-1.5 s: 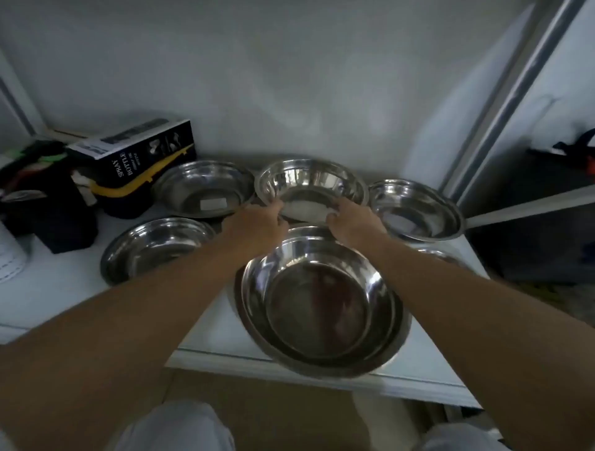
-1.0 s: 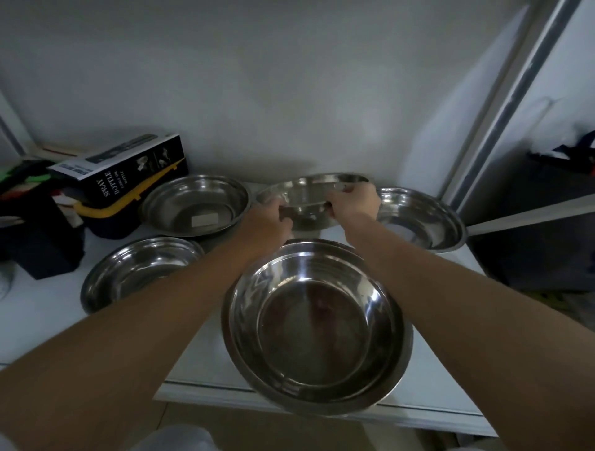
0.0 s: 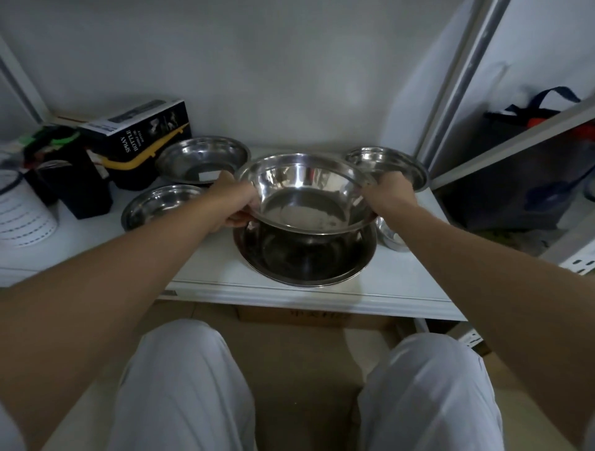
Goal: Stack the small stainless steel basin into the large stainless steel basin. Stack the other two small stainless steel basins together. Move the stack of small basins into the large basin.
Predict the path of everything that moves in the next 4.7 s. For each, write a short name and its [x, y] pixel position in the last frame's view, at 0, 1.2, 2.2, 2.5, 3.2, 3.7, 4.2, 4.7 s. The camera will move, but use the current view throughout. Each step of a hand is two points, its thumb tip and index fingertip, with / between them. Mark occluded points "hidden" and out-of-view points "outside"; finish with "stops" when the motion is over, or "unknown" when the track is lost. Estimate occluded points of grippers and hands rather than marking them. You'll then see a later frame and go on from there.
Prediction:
deep stainless steel basin: [306, 194] [305, 235] stops
shallow steel basin with white label: [202, 161] [207, 159] [283, 158] [277, 166] hidden hidden hidden hidden
shallow stainless steel basin: [386, 169] [381, 166] [363, 133] [290, 131] [282, 153] stops
small steel basin with red sticker: [163, 206] [163, 206] [163, 206] [163, 206] [163, 206] [167, 211] [215, 150] [356, 147]
left hand: [252, 207]/[251, 197] [217, 182]/[215, 172] [284, 177]/[284, 181] [263, 162]/[266, 167] [251, 173]/[253, 174] [231, 210]/[211, 208] [233, 162]/[237, 150] [347, 171]/[354, 155]
right hand: [362, 185]/[364, 194] [360, 193]/[362, 189] [369, 163]/[359, 157] [302, 157]/[290, 146] [276, 175]/[283, 184] [323, 191]/[323, 183] [337, 172]/[338, 169] [385, 165]/[382, 164]

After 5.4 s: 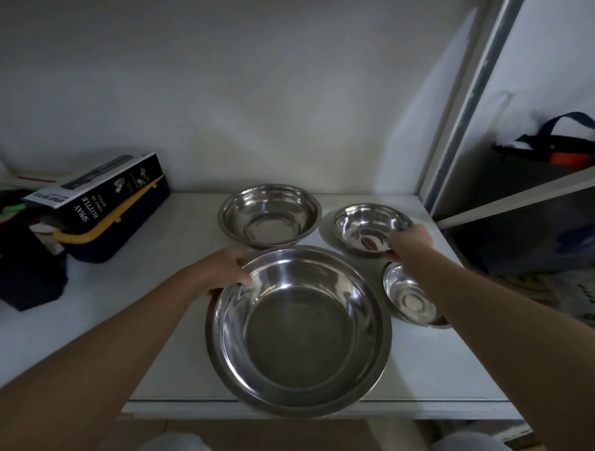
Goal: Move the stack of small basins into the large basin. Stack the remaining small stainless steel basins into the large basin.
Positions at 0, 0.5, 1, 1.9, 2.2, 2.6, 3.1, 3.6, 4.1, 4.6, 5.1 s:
large stainless steel basin: [298, 332] [147, 386] [116, 324] [135, 300] [117, 305] [117, 305] [117, 305] [116, 306] [140, 315] [251, 320] [254, 320]
deep stainless steel basin: [299, 325] [150, 377] [119, 318] [138, 295] [120, 301] [120, 301] [120, 301] [121, 300] [149, 305] [253, 310] hidden
shallow stainless steel basin: [270, 216] [191, 247] [245, 223] [272, 261] [281, 289] [281, 293] [281, 293] [284, 288] [305, 230] [287, 232] [259, 272]
small steel basin with red sticker: [373, 229] [378, 242] stops
left hand: [254, 287]/[253, 281] [93, 341]/[95, 330] [33, 339]/[32, 326] [93, 293]/[66, 281] [182, 300]/[192, 296] [258, 304]/[270, 304] [254, 289]/[259, 298] [193, 323]/[202, 304] [222, 341]/[231, 321] [303, 323]/[310, 309] [190, 280]/[192, 272]
right hand: [392, 241]/[397, 240] [242, 248]/[250, 234] [239, 255]/[233, 241] [272, 303]/[264, 299] [286, 342]/[283, 341] [303, 294]/[320, 291] [317, 286]/[320, 292] [341, 299]/[338, 300] [372, 255]/[364, 237] [357, 251]/[351, 243] [322, 270]/[321, 264]

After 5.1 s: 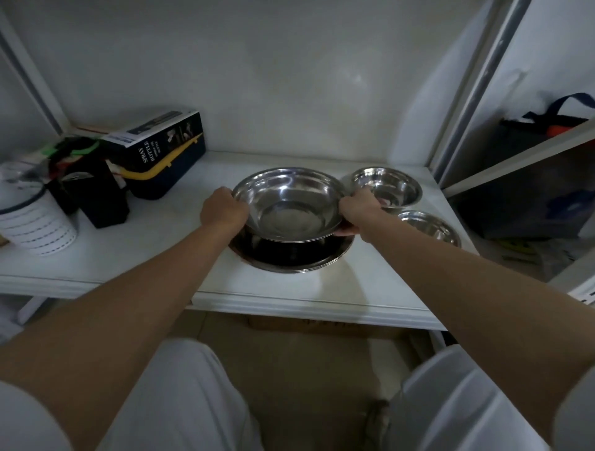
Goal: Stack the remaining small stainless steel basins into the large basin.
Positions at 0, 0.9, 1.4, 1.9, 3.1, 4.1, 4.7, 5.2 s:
shallow stainless steel basin: [292, 204] [292, 224] [292, 224] [292, 224] [292, 224] [292, 224] [292, 224] hidden
small steel basin with red sticker: [386, 188] [386, 188] [386, 185] [325, 158] [287, 223] [291, 227] stops
smallest stainless steel basin: [428, 232] [428, 232] [428, 232] [428, 232] [428, 232] [442, 235] [423, 201] [287, 199]
left hand: [237, 205]/[236, 203] [276, 211]/[273, 191] [311, 198]/[313, 188] [303, 151]/[303, 171] [245, 217]/[244, 218] [413, 214]/[407, 205] [380, 193]/[380, 190] [254, 195]/[256, 195]
right hand: [342, 206]/[340, 204] [366, 199]/[368, 189] [372, 199]/[368, 195] [333, 190]/[327, 183] [323, 215]/[322, 217] [445, 222]/[450, 213] [445, 199]/[435, 197] [318, 192]/[314, 191]

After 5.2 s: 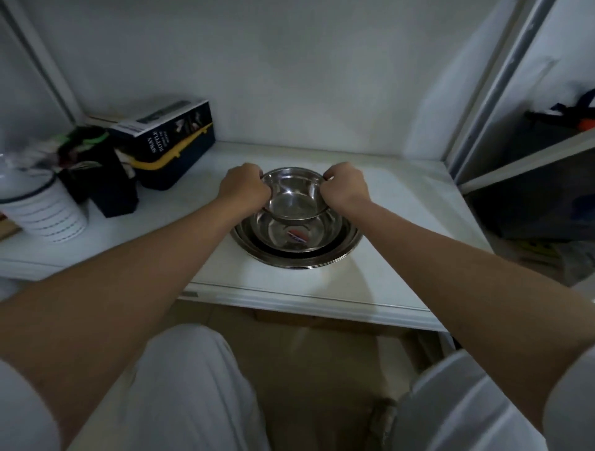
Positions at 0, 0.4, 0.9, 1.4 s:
smallest stainless steel basin: [295, 193] [297, 216] stops
left hand: [262, 188]/[264, 188] [265, 213]/[268, 211] [266, 216]/[265, 215] [275, 201]/[280, 184]
right hand: [327, 186]/[323, 185] [328, 211]/[327, 215] [322, 209]/[325, 207] [322, 193]/[320, 180]

